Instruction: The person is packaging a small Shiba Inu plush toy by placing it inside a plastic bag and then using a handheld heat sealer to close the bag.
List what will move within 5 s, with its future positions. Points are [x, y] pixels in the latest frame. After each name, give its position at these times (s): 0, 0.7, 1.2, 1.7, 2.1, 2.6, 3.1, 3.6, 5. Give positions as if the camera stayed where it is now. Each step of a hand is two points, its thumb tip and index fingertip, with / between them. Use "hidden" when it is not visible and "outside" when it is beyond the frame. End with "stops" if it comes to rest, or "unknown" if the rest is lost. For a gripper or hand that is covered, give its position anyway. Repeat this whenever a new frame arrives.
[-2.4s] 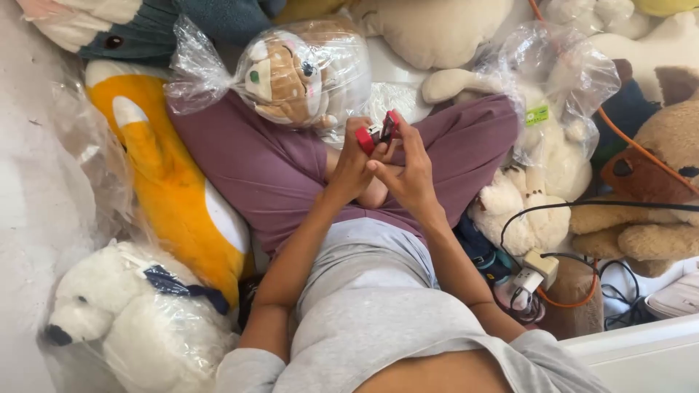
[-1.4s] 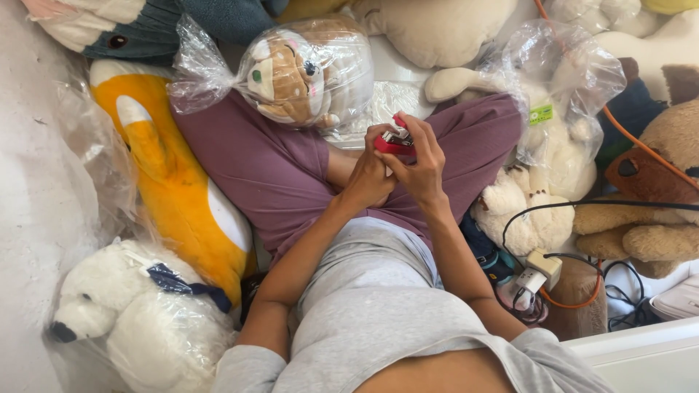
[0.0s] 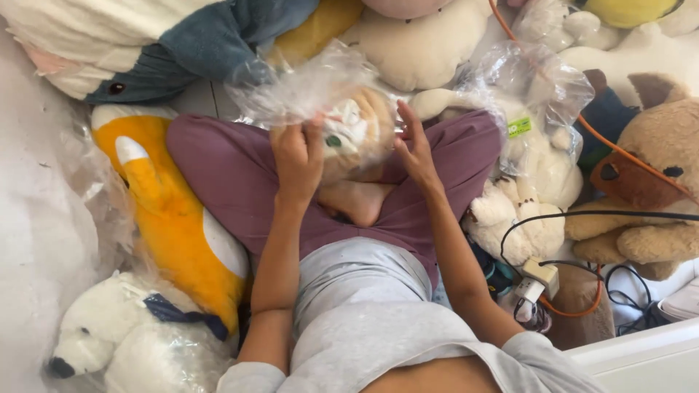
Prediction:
Shiba Inu plush in clear plastic bag: [347, 126] [346, 207] [337, 208] [357, 151] [352, 156] [347, 142] [347, 140] [353, 134] [351, 127]
left hand: [310, 123]/[307, 122] [347, 139]/[329, 115] [346, 151]/[336, 143] [368, 97]/[354, 93] [344, 122]/[344, 113] [358, 135]/[317, 87] [350, 86]/[333, 98] [357, 81]/[354, 73] [349, 105]/[328, 55]
right hand: [393, 140]/[404, 107] [387, 142]/[380, 125] [370, 113]/[368, 111] [398, 98]/[390, 103] [359, 124]/[368, 136] [377, 96]/[370, 119] [368, 72]/[381, 85] [363, 85]/[367, 91] [372, 50]/[359, 59]

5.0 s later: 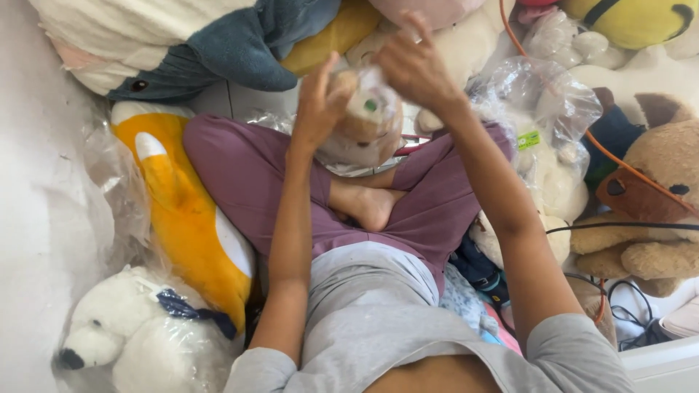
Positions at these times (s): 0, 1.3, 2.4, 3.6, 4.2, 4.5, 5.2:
Shiba Inu plush in clear plastic bag: [360, 126] [351, 143] [359, 118] [339, 110] [333, 100] [339, 111] [340, 111]
left hand: [359, 104]/[339, 57] [322, 142]/[295, 154] [355, 120]/[351, 131] [376, 172]/[372, 178] [355, 168]/[349, 179] [357, 184]/[356, 193] [363, 161]/[365, 169]
right hand: [382, 53]/[369, 61] [390, 198]/[396, 202] [380, 207]/[382, 205] [380, 174]/[364, 181] [372, 143]/[365, 152] [360, 173]/[365, 180] [373, 175]/[381, 163]

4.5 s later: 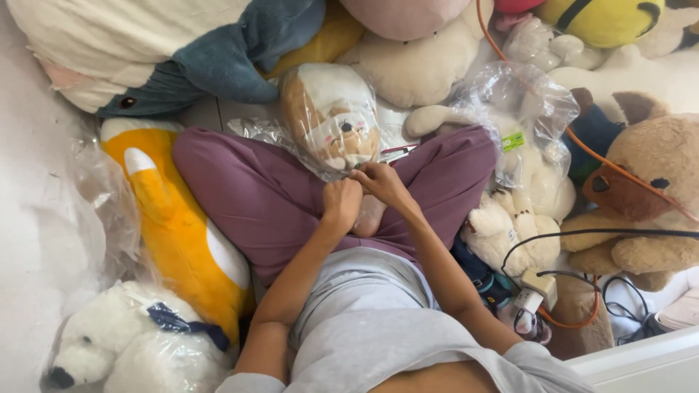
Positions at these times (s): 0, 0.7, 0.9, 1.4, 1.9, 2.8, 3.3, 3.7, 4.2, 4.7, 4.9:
Shiba Inu plush in clear plastic bag: [331, 116] [331, 115] [331, 117] [332, 105] [330, 107] [332, 109] [331, 113] [330, 117] [305, 125] [319, 131] [342, 143]
left hand: [351, 186]/[351, 195] [355, 163]/[358, 171] [363, 156]/[360, 167] [358, 142]/[365, 152] [361, 155]/[362, 164] [349, 161]/[361, 162] [367, 163]/[372, 167] [353, 171]/[344, 174] [264, 167]/[259, 165] [286, 127]/[289, 119] [297, 90]/[302, 88]
right hand: [353, 175]/[358, 182] [366, 177]/[373, 165] [363, 182]/[367, 177] [378, 161]/[380, 161] [382, 176]/[362, 194] [372, 170]/[373, 161] [368, 179]/[364, 183] [370, 174]/[361, 172] [367, 155]/[363, 147] [352, 158]/[353, 155] [365, 194]/[374, 187]

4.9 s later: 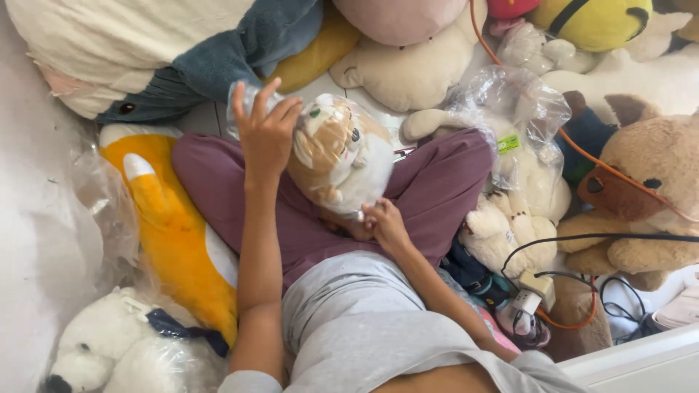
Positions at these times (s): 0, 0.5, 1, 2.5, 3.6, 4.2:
Shiba Inu plush in clear plastic bag: [341, 156] [349, 184] [348, 186] [342, 190] [334, 182] [337, 186]
left hand: [296, 106]/[301, 104] [352, 119]/[364, 114] [369, 115]/[368, 112] [355, 111]/[346, 109] [349, 89]/[334, 88] [357, 74]/[353, 79]
right hand: [364, 205]/[372, 197] [324, 231]/[347, 235] [378, 114]/[367, 112] [371, 109]/[377, 95] [357, 98]/[364, 97] [337, 110]/[349, 89]

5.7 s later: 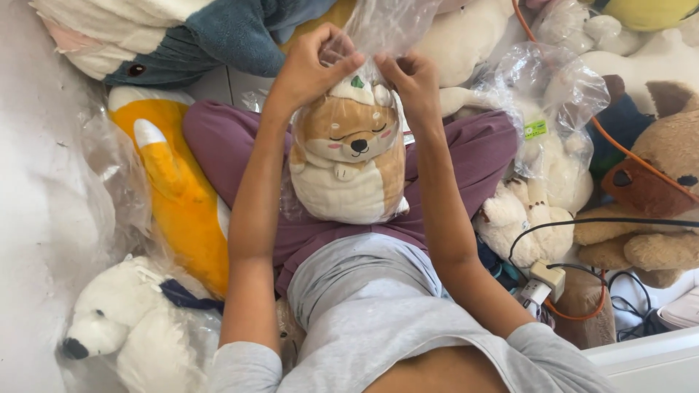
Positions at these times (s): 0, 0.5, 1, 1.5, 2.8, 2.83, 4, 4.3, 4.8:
left hand: [370, 60]/[351, 54] [384, 52]/[357, 57] [376, 37]/[368, 49] [353, 76]/[350, 68] [358, 63]/[334, 50] [358, 63]/[338, 51] [384, 70]/[376, 59] [383, 79]/[387, 52] [375, 73]/[367, 49]
right hand: [375, 55]/[393, 81] [380, 58]/[384, 55] [361, 63]/[372, 77] [367, 59]/[367, 61] [369, 64]/[372, 68] [369, 62]/[375, 68] [390, 65]/[383, 52] [416, 13]/[380, 21] [435, 21]/[419, 13]

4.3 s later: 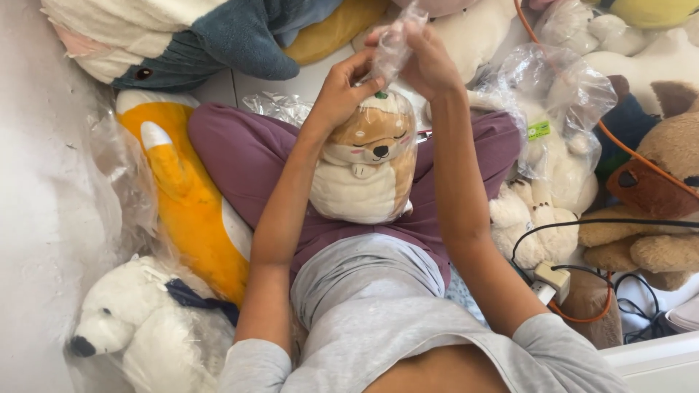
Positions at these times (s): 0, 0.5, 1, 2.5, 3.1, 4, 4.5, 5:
Shiba Inu plush in clear plastic bag: [364, 156] [363, 154] [362, 154] [358, 153] [373, 126] [365, 114] [365, 109] [361, 107]
left hand: [385, 83]/[389, 56] [377, 77]/[369, 53] [363, 62]/[358, 50] [379, 68]/[376, 40] [379, 52]/[374, 49] [364, 56]/[352, 58] [361, 57]/[367, 42] [370, 49]/[362, 36]
right hand: [418, 18]/[382, 25] [437, 25]/[421, 17] [372, 63]/[377, 64] [377, 66]/[376, 71] [383, 27]/[392, 44] [367, 58]/[373, 53] [376, 42]/[374, 43] [367, 43]/[363, 39]

